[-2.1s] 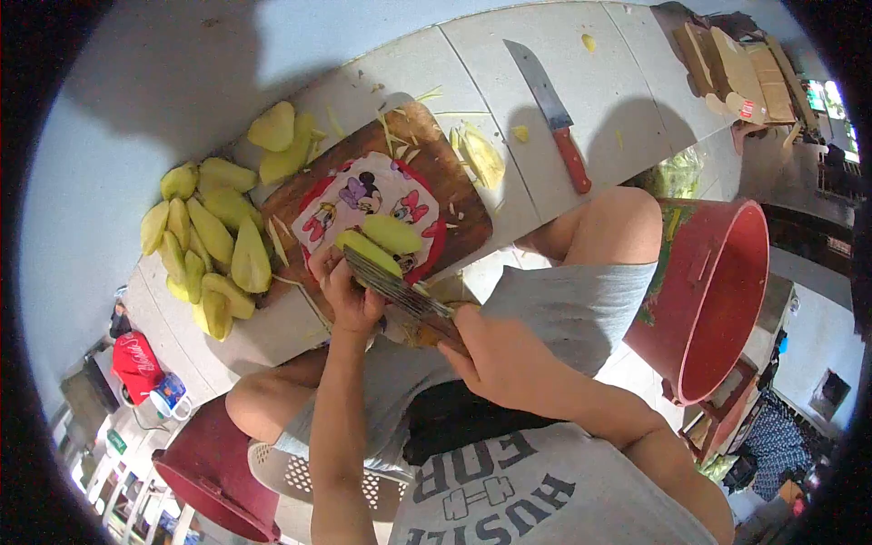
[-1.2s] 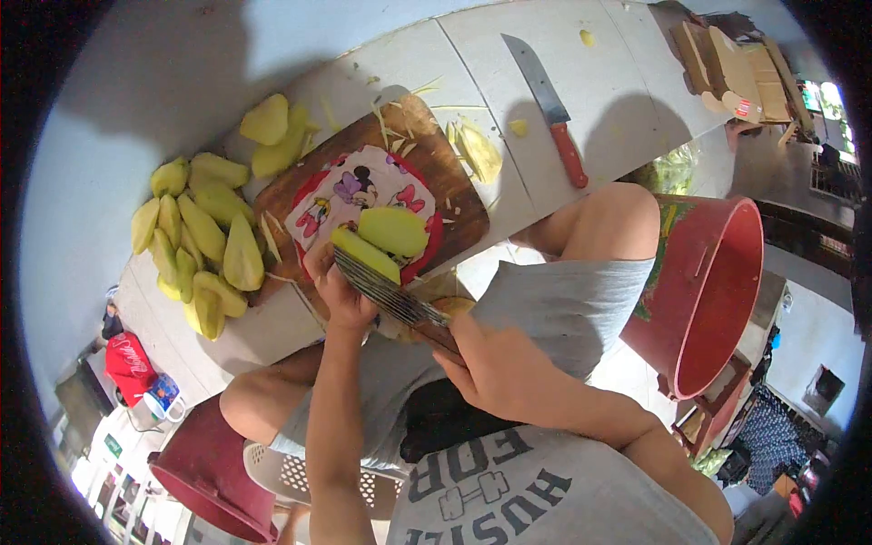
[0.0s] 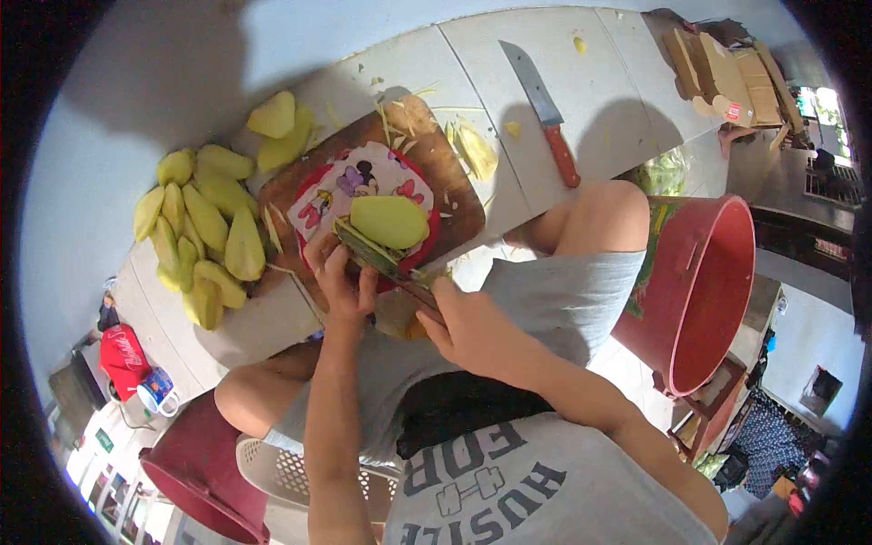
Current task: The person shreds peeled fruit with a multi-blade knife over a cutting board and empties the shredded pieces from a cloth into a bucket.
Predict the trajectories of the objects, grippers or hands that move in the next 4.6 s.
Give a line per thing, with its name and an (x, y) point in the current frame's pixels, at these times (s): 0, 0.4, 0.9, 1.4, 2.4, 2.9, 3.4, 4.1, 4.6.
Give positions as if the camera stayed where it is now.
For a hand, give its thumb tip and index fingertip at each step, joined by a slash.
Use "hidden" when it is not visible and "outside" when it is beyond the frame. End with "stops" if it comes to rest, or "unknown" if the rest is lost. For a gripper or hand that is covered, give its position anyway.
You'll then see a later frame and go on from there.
multi-blade knife with wooden handle: (391, 271) (389, 284) (382, 265) (393, 256) (407, 257) (479, 188) (484, 189) (472, 193) (409, 239)
peeled green fruit: (379, 229) (379, 232) (380, 230) (384, 225) (386, 226) (397, 230) (404, 224) (379, 244) (362, 247)
left hand: (371, 266)/(348, 245) (373, 265)/(349, 236) (371, 260)/(352, 244) (377, 261)/(351, 243) (379, 262)/(364, 243) (411, 249)/(391, 232) (431, 232)/(407, 193) (402, 251)/(394, 226) (351, 276)/(325, 251)
right hand: (425, 317)/(442, 302) (433, 336)/(454, 322) (407, 300)/(421, 283) (418, 294)/(428, 265) (430, 290)/(438, 270) (490, 245)/(498, 238) (495, 241)/(500, 229) (486, 248)/(493, 231) (432, 279)/(447, 260)

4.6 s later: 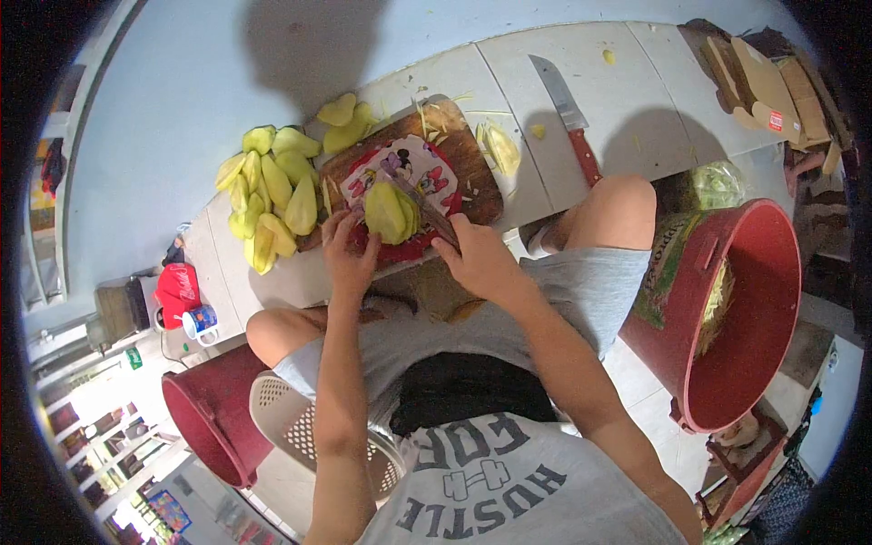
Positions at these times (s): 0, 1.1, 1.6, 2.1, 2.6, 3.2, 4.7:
multi-blade knife with wooden handle: (422, 206) (409, 201) (395, 204) (396, 209) (396, 213) (388, 220) (403, 228)
left hand: (377, 234)/(359, 210) (393, 240)/(392, 214) (393, 235)/(394, 219) (391, 238)/(393, 219) (392, 238)/(393, 217) (392, 236)/(390, 213) (392, 245)/(395, 221)
right hand: (437, 241)/(456, 230) (428, 237)/(447, 225) (421, 232)/(437, 217) (417, 235)/(436, 219) (420, 237)/(439, 222) (417, 248)/(433, 233) (429, 250)/(442, 241)

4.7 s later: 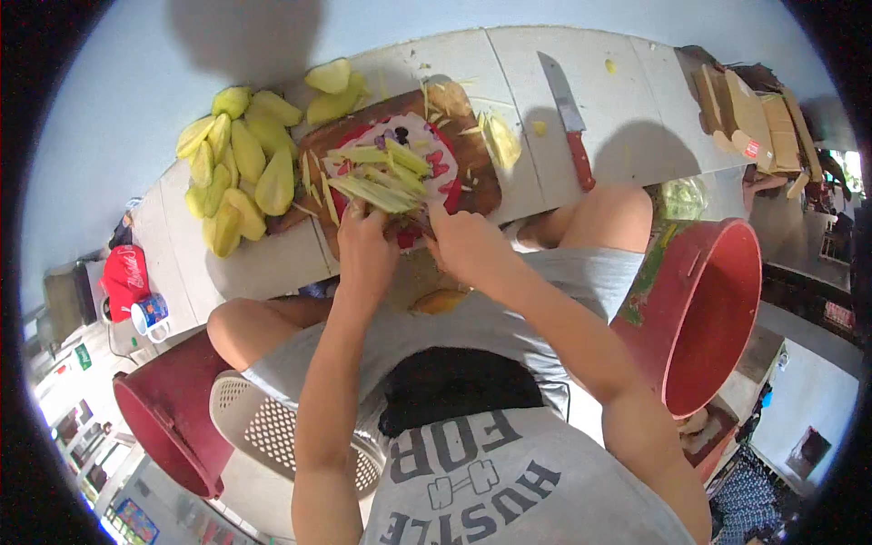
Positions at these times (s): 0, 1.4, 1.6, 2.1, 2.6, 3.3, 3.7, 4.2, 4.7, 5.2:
multi-blade knife with wooden handle: (403, 215) (392, 226) (395, 221) (396, 227) (398, 226) (395, 233) (398, 231) (395, 243) stops
left hand: (388, 234)/(394, 206) (380, 236)/(385, 218) (383, 230)/(383, 215) (383, 236)/(386, 222) (382, 239)/(381, 221) (376, 236)/(377, 221) (376, 232)/(375, 222) (373, 241)/(373, 233) (369, 235)/(370, 227) (372, 244)/(370, 231)
right hand: (432, 242)/(445, 232) (428, 260)/(441, 245) (428, 245)/(439, 234) (426, 255)/(439, 239) (428, 254)/(442, 240) (422, 263)/(437, 249) (425, 266)/(441, 252) (422, 271)/(438, 260) stops

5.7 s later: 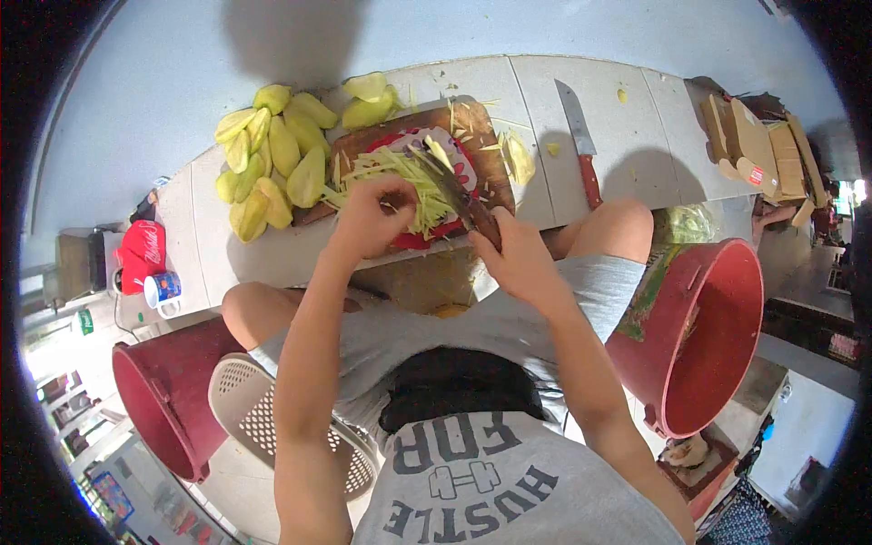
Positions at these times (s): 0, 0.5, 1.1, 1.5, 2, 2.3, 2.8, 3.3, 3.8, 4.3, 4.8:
multi-blade knife with wooden handle: (455, 193) (463, 196) (475, 194) (469, 192) (468, 193) (466, 190) (448, 116) (420, 91) (557, 57) (796, 308) (777, 313)
red-edged Minnie Mouse cloth: (414, 185) (414, 185) (414, 185) (414, 185) (414, 185) (416, 185) (414, 185) (410, 181) (492, 160) (726, 305) (725, 278)
peeled green fruit: (403, 187) (396, 189) (411, 188) (406, 189) (411, 189) (411, 189) (413, 185) (414, 175) (512, 157) (743, 322) hidden
left hand: (402, 206)/(406, 200) (347, 207)/(322, 196) (382, 197)/(362, 170) (377, 172)/(358, 154) (360, 210)/(347, 188) (386, 223)/(364, 210) (380, 198)/(381, 203) (367, 179)/(368, 182) (455, 151)/(458, 151) (743, 294)/(741, 294) (758, 270)/(760, 269)
right hand: (473, 236)/(492, 233) (477, 233)/(492, 230) (486, 235)/(501, 231) (481, 235)/(496, 228) (481, 234)/(495, 227) (479, 237)/(494, 227) (469, 164)/(471, 155) (460, 162)/(464, 138) (574, 138)/(584, 123) (769, 333)/(784, 329) (747, 342)/(763, 337)

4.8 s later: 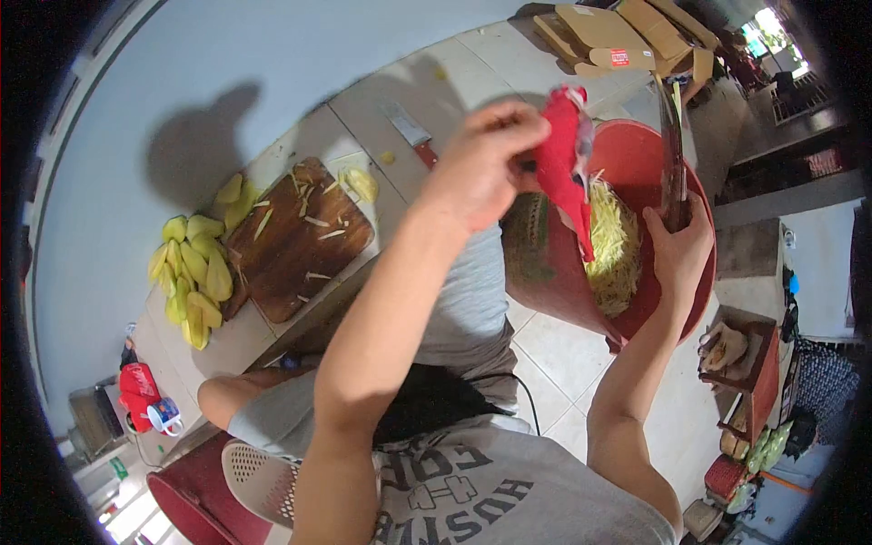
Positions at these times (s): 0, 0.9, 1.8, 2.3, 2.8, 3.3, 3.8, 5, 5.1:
multi-blade knife with wooden handle: (672, 157) (324, 199) (602, 218) (647, 291) (600, 228) (655, 212) (498, 165) (292, 263) (292, 260)
red-edged Minnie Mouse cloth: (567, 163) (283, 248) stops
peeled green fruit: (218, 277) (218, 277) (218, 277) (218, 277) (218, 277) (218, 277) (217, 271) (281, 266) (278, 264)
left hand: (541, 124)/(546, 122) (235, 295)/(234, 291) (529, 226)/(581, 225) (614, 237)/(647, 230) (334, 180)/(329, 175) (227, 299)/(231, 300) (223, 287)/(217, 281) (269, 269)/(268, 267) (271, 267)/(266, 261)
right hand: (654, 211)/(674, 194) (369, 247)/(365, 219) (599, 276)/(611, 247) (644, 343)/(658, 323) (594, 285)/(609, 269) (652, 243)/(675, 234) (503, 217)/(517, 200) (304, 284)/(318, 272) (307, 283)/(320, 271)

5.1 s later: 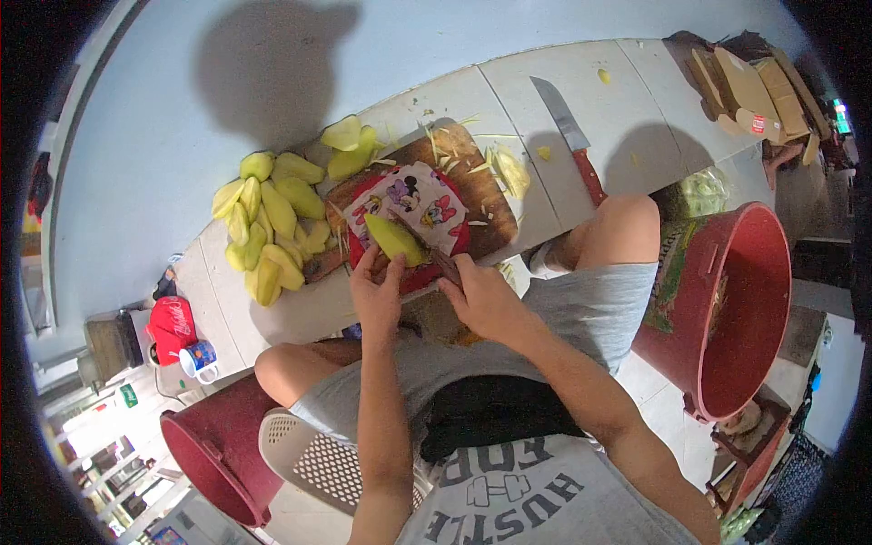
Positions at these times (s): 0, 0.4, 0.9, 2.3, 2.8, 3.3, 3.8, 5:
multi-blade knife with wooden handle: (428, 249) (435, 255) (434, 261) (416, 262) (413, 252) (413, 253) (414, 271) (502, 252)
peeled green fruit: (395, 240) (402, 243) (402, 246) (409, 238) (412, 231) (410, 233) (410, 238) (422, 236)
left hand: (400, 252)/(389, 239) (403, 259)/(388, 243) (399, 259)/(388, 244) (401, 263)/(393, 239) (403, 259)/(393, 239) (402, 264)/(391, 244) (402, 261)/(390, 239) (445, 252)/(423, 214)
right hand: (445, 282)/(459, 270) (450, 292)/(468, 282) (450, 295)/(467, 282) (449, 309)/(468, 299) (439, 280)/(456, 273) (437, 285)/(452, 276) (451, 317)/(469, 306) (519, 300)/(533, 287)

